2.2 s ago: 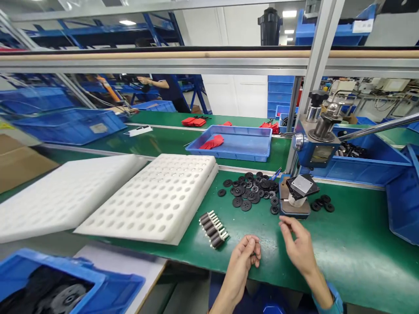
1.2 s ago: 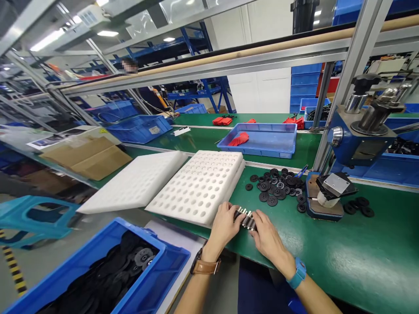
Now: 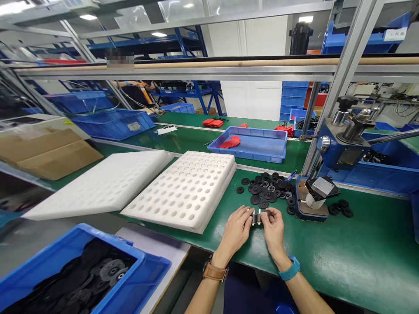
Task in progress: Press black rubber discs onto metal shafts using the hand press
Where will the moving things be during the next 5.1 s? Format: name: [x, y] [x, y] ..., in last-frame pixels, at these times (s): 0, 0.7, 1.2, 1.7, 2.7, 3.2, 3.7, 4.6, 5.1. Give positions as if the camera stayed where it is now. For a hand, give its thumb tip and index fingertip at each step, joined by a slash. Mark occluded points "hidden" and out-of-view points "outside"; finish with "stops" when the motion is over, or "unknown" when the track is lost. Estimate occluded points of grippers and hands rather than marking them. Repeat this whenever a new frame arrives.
row of dark magnetic rotors with white shafts: [257, 218] [243, 220] stops
single dark rotor with white shaft: hidden [237, 232] [260, 239] [288, 249] [302, 256] [296, 256] [293, 256] [301, 263] [300, 269]
large black disc: hidden [254, 200] [270, 209] [296, 235] [304, 252] [300, 250] [299, 249] [307, 259] [305, 266]
small black disc with bearing: hidden hidden hidden hidden [347, 213] [339, 230] [355, 250] [321, 261] [311, 270]
left hand: [250, 218]/[255, 211] [245, 227]/[245, 226] [268, 235]/[268, 235] [298, 247]/[297, 252] [310, 259]/[307, 249] [308, 256]/[304, 252] [306, 258]/[301, 255] [311, 267]/[311, 260] [308, 278]/[305, 259]
right hand: [264, 212]/[268, 210] [255, 219]/[253, 205] [273, 207]/[270, 207] [301, 246]/[295, 236] [339, 208]/[344, 206] [344, 225]/[338, 225] [355, 248]/[354, 239] [316, 269]/[320, 253] [311, 274]/[312, 257]

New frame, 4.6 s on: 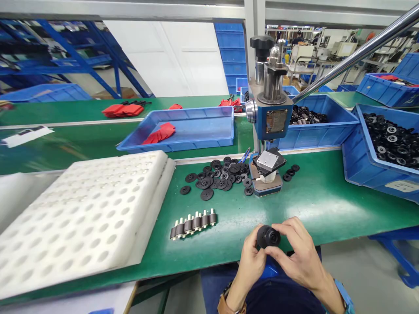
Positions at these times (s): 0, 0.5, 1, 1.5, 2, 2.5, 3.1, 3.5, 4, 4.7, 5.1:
single dark rotor with white shaft: [261, 241] [262, 246] [262, 246] [262, 247] [262, 247] [262, 245] [266, 245] [266, 246] [265, 244] [259, 240] [253, 165]
large black disc: [264, 236] [264, 243] [265, 243] [264, 244] [264, 244] [264, 244] [267, 243] [267, 244] [269, 243] [264, 237] [260, 166]
small black disc with bearing: [273, 237] [269, 245] [268, 245] [268, 246] [268, 247] [269, 245] [276, 241] [275, 242] [275, 241] [265, 235] [264, 165]
left hand: [270, 241]/[271, 234] [269, 251]/[267, 233] [268, 253]/[269, 235] [271, 251]/[276, 249] [272, 248]/[275, 250] [265, 249]/[265, 239] [260, 251]/[265, 257] [257, 252]/[264, 258] [262, 249]/[266, 250] [269, 239]/[262, 234] [258, 166]/[253, 165]
right hand: [269, 247]/[271, 230] [265, 254]/[264, 238] [266, 252]/[264, 237] [266, 254]/[265, 240] [266, 256]/[264, 243] [268, 253]/[267, 238] [276, 254]/[273, 242] [273, 253]/[272, 242] [271, 252]/[271, 240] [270, 247]/[271, 221] [291, 214]/[287, 205]

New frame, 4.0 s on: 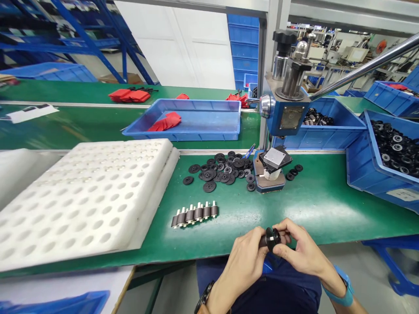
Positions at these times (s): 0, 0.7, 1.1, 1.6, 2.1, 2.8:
single dark rotor with white shaft: [264, 240] [260, 235] [260, 161] [268, 148] [270, 150] [272, 150]
large black disc: [269, 239] [264, 232] [267, 162] [273, 146] [275, 147] [277, 147]
small black disc with bearing: [276, 237] [266, 231] [271, 161] [276, 144] stops
metal press lever with red knob: [365, 68] [365, 68] [365, 68] [365, 68] [393, 120] [346, 148]
left hand: [261, 244]/[265, 245] [270, 235]/[263, 230] [265, 162]/[260, 161] [280, 148]/[278, 147] [282, 149]/[281, 153] [281, 150]/[279, 155]
right hand: [272, 247]/[271, 236] [271, 242]/[273, 217] [293, 212]/[289, 203] unknown

